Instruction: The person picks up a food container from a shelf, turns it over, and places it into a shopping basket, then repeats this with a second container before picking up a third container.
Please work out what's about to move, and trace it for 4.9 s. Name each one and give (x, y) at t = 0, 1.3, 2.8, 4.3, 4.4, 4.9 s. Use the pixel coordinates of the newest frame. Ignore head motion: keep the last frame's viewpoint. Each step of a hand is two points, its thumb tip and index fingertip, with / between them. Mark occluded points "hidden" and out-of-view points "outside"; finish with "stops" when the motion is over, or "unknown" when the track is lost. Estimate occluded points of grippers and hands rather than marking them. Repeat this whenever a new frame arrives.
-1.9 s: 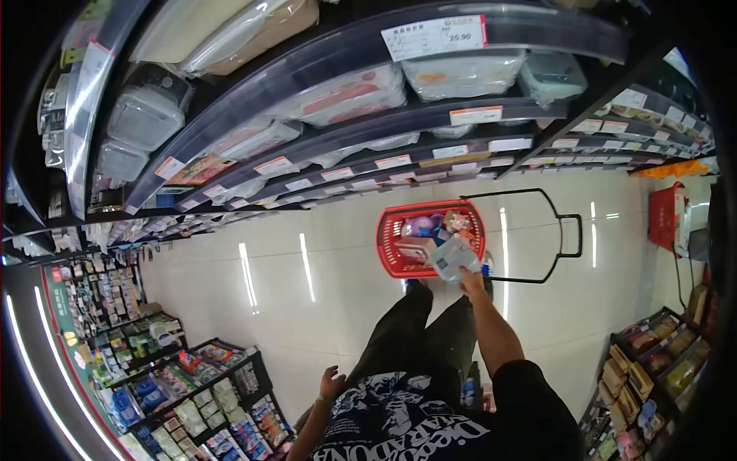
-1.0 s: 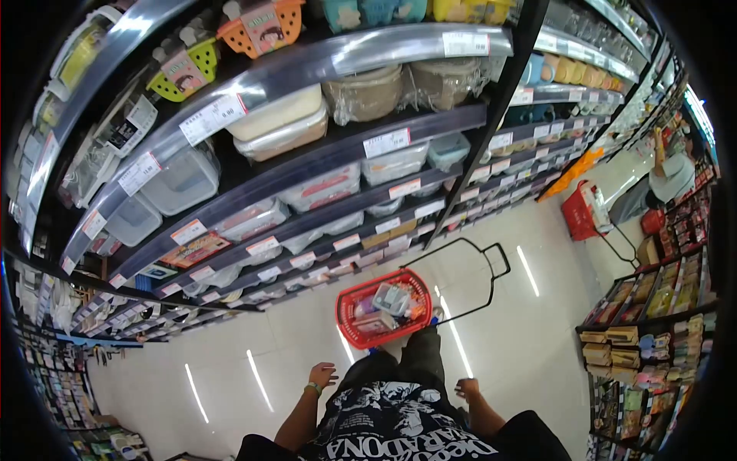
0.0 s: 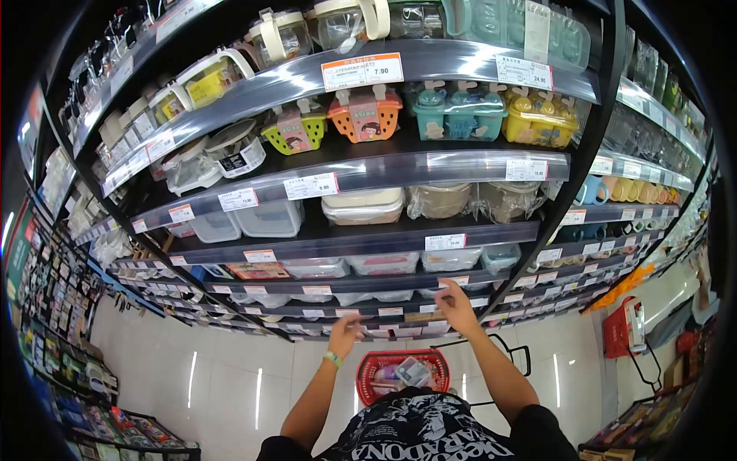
large clear food container with red apple label: (382, 262) (385, 273) (400, 345) (395, 371) (396, 371) (378, 355)
left hand: (356, 326)/(358, 316) (354, 294)/(344, 285) (346, 344)/(356, 330) (318, 354)/(346, 332) (320, 352)/(348, 331) (335, 350)/(344, 337)
right hand: (438, 302)/(441, 281) (418, 284)/(424, 280) (451, 358)/(449, 324) (454, 365)/(435, 341) (456, 365)/(436, 340) (437, 373)/(434, 332)

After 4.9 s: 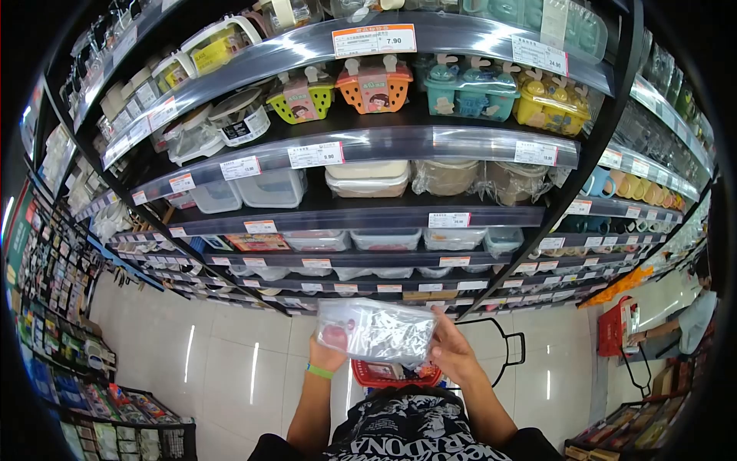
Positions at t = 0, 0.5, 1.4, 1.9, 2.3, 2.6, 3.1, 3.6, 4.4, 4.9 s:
large clear food container with red apple label: (375, 332) (364, 347) (419, 321) (421, 351) (411, 342) (399, 333) (396, 345) (386, 345) (386, 343) (407, 324)
right hand: (435, 352)/(434, 310) (432, 361)/(422, 325) (460, 329)/(435, 324) (433, 341)/(410, 343) (425, 337)/(407, 338) (422, 357)/(411, 344) unknown

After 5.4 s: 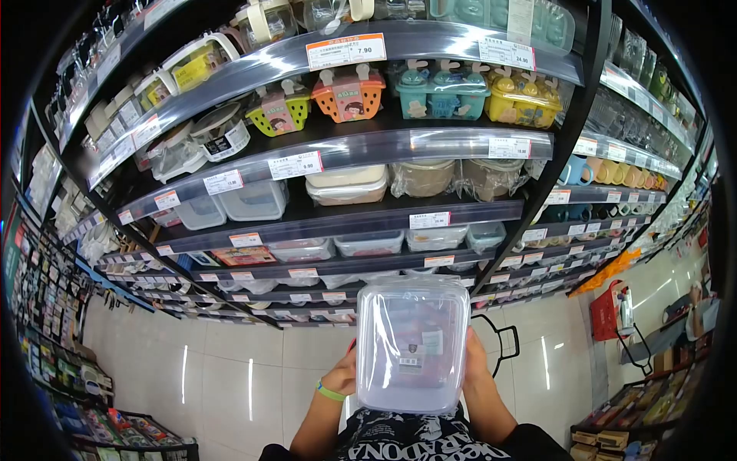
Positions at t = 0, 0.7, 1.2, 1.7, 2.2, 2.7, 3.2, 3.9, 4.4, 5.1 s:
large clear food container with red apple label: (411, 346) (406, 330) (411, 331) (415, 327) (409, 323) (411, 319) (403, 324) (406, 324) (411, 329) (413, 338)
left hand: (353, 368)/(375, 339) (356, 361)/(356, 319) (361, 358)/(355, 315) (361, 344)/(357, 346) (355, 341)/(350, 340) (357, 336)/(355, 332) (351, 341)/(349, 339) (349, 341)/(347, 340) (356, 343)/(354, 340) (356, 349)/(356, 351)
right hand: (468, 331)/(445, 317) (460, 330)/(436, 324) (462, 330)/(442, 326) (466, 329)/(445, 322) (458, 326)/(439, 316) (462, 318)/(437, 309) (457, 319)/(430, 312) (458, 321)/(432, 314) (462, 328)/(437, 318) (462, 334)/(441, 326)

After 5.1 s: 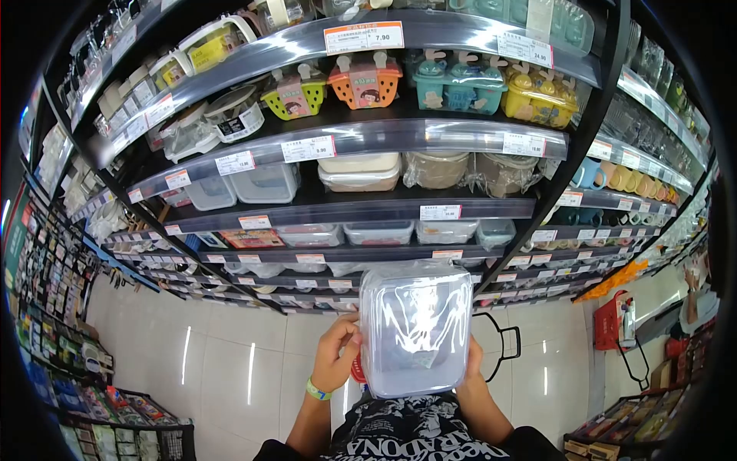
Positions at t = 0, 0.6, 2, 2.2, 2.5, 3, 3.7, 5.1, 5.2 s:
large clear food container with red apple label: (416, 330) (415, 322) (404, 317) (408, 316) (408, 318) (410, 320) (409, 319) (414, 323) (414, 324)
left hand: (358, 337)/(358, 339) (358, 330)/(360, 333) (348, 331)/(350, 331) (353, 330)/(352, 330) (357, 328)/(353, 328) (358, 331)/(356, 329) (357, 332)/(355, 328) (297, 310)/(327, 298) (298, 310)/(328, 299)
right hand: (466, 330)/(445, 320) (463, 323)/(443, 312) (454, 316)/(435, 308) (456, 316)/(438, 309) (456, 317)/(439, 310) (459, 319)/(439, 312) (458, 318)/(437, 310) (458, 329)/(439, 319) (458, 329)/(438, 319)

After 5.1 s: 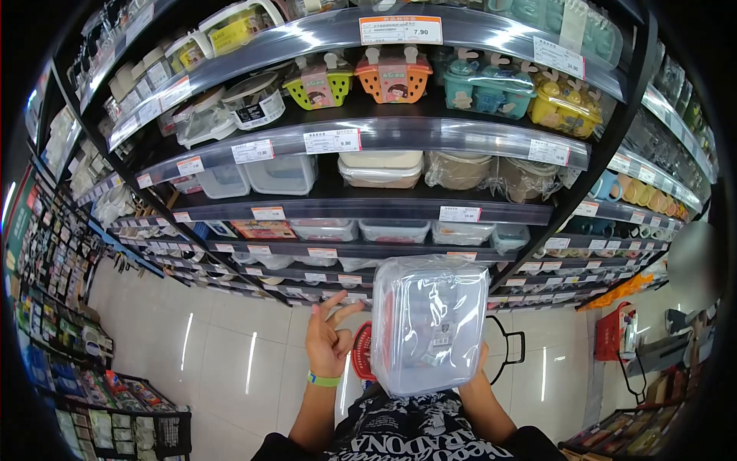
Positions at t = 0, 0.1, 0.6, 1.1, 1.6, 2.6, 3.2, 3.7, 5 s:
large clear food container with red apple label: (428, 325) (428, 326) (424, 326) (422, 325) (416, 327) (302, 345) (290, 335) (334, 344) (444, 374)
left hand: (313, 308)/(344, 296) (314, 307)/(345, 298) (316, 309)/(343, 312) (319, 309)/(351, 311) (313, 310)/(341, 298) (267, 343)/(273, 323) (276, 331)/(274, 329) (307, 333)/(305, 332) (397, 383)/(399, 378)
right hand: (472, 333)/(453, 321) (472, 333)/(453, 321) (470, 333)/(450, 323) (467, 331)/(449, 320) (464, 330)/(444, 321) (386, 337)/(371, 331) (371, 342)/(358, 334) (409, 348)/(393, 336) (453, 377)/(449, 368)

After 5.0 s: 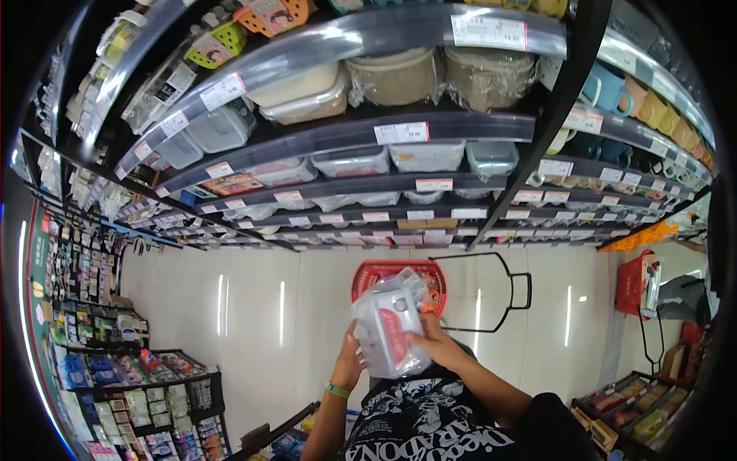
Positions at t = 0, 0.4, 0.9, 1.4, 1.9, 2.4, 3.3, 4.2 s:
large clear food container with red apple label: (390, 330) (356, 362) (369, 364) (362, 345) (378, 293) (378, 285) stops
left hand: (349, 335)/(360, 328) (339, 358)/(353, 354) (351, 357)/(360, 350) (312, 333)/(328, 337) (308, 381)/(312, 379) (313, 409)/(314, 407) (316, 351)/(317, 353) (367, 333)/(364, 339)
right hand: (410, 332)/(412, 320) (379, 373)/(378, 351) (389, 351)/(369, 309) (360, 344)/(374, 323) (371, 288)/(386, 289) (375, 278)/(385, 286) (431, 350)/(429, 356) (490, 301)/(485, 305)

